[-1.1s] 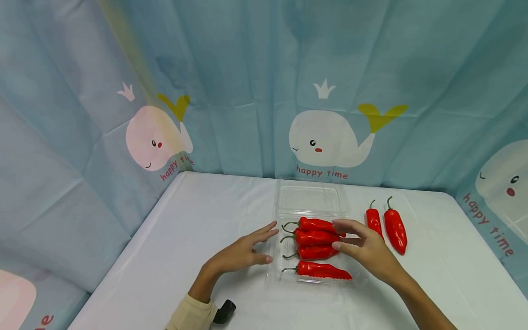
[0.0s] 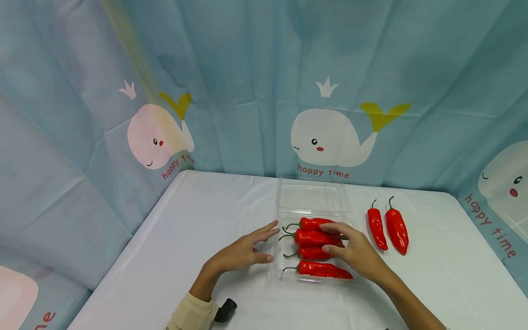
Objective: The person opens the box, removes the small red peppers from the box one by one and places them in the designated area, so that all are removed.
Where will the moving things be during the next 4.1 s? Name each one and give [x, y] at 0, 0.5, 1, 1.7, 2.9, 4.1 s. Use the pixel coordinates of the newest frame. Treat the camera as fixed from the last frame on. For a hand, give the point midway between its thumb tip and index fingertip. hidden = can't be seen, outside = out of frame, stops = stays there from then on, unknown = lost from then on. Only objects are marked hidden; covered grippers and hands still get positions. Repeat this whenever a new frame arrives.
red pepper: [317, 238] [316, 240] [316, 241] [317, 240] [358, 223] [413, 219]
right hand: [318, 240] [317, 243] [317, 243] [320, 244] [363, 224] [418, 221]

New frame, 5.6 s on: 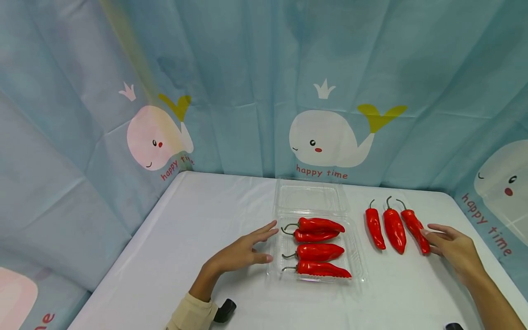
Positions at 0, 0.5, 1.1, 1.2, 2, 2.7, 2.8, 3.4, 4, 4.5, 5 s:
right hand: [429, 229] [428, 228] [414, 220] [409, 220] [364, 228] [327, 254] [324, 257] [315, 264] [314, 267] stops

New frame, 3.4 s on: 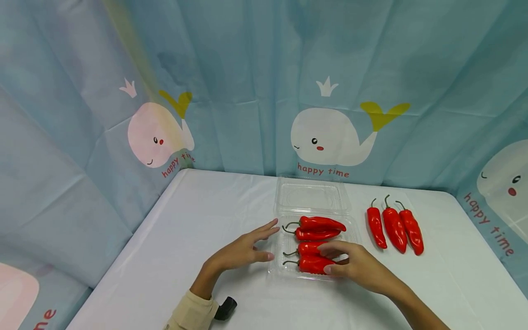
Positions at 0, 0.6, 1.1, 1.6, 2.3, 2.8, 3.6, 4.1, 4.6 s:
red pepper: [321, 265] [320, 266] [319, 266] [319, 267] [328, 249] [345, 233] [386, 222] [409, 220] [427, 220]
right hand: [316, 263] [315, 266] [316, 270] [316, 269] [323, 249] [345, 227] [391, 220] [413, 215] [435, 217]

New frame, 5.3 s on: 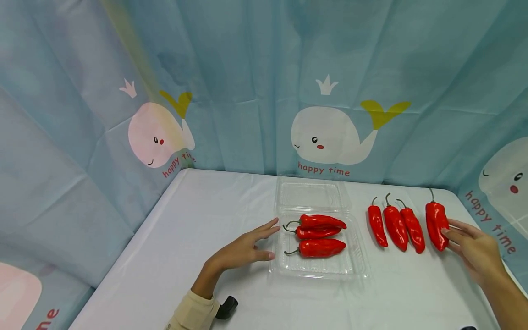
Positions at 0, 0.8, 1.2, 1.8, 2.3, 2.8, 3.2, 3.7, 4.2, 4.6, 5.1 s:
right hand: [447, 222] [451, 229] [454, 230] [456, 226] [426, 216] [395, 217] [370, 223] [343, 234] [324, 246] [318, 253] [315, 253]

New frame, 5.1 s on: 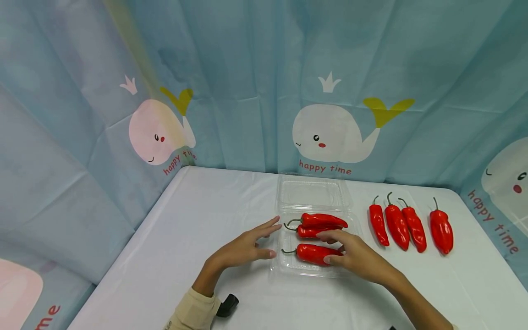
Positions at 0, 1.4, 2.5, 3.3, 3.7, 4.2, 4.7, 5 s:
red pepper: [319, 255] [318, 253] [353, 233] [384, 247] [392, 255] [397, 266] [396, 274] [395, 276]
right hand: [316, 252] [313, 253] [354, 224] [388, 237] [396, 246] [400, 257] [399, 265] [398, 268]

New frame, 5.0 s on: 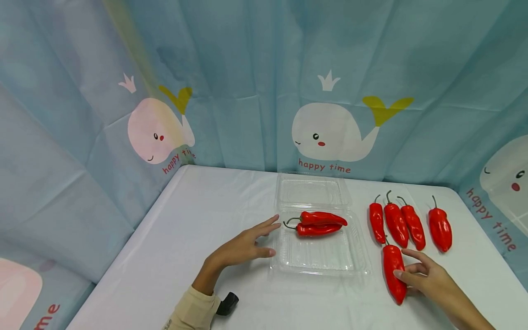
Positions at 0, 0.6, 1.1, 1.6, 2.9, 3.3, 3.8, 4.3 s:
right hand: [397, 266] [396, 265] [397, 255] [384, 238] [329, 231] [324, 227] [320, 226] [317, 226]

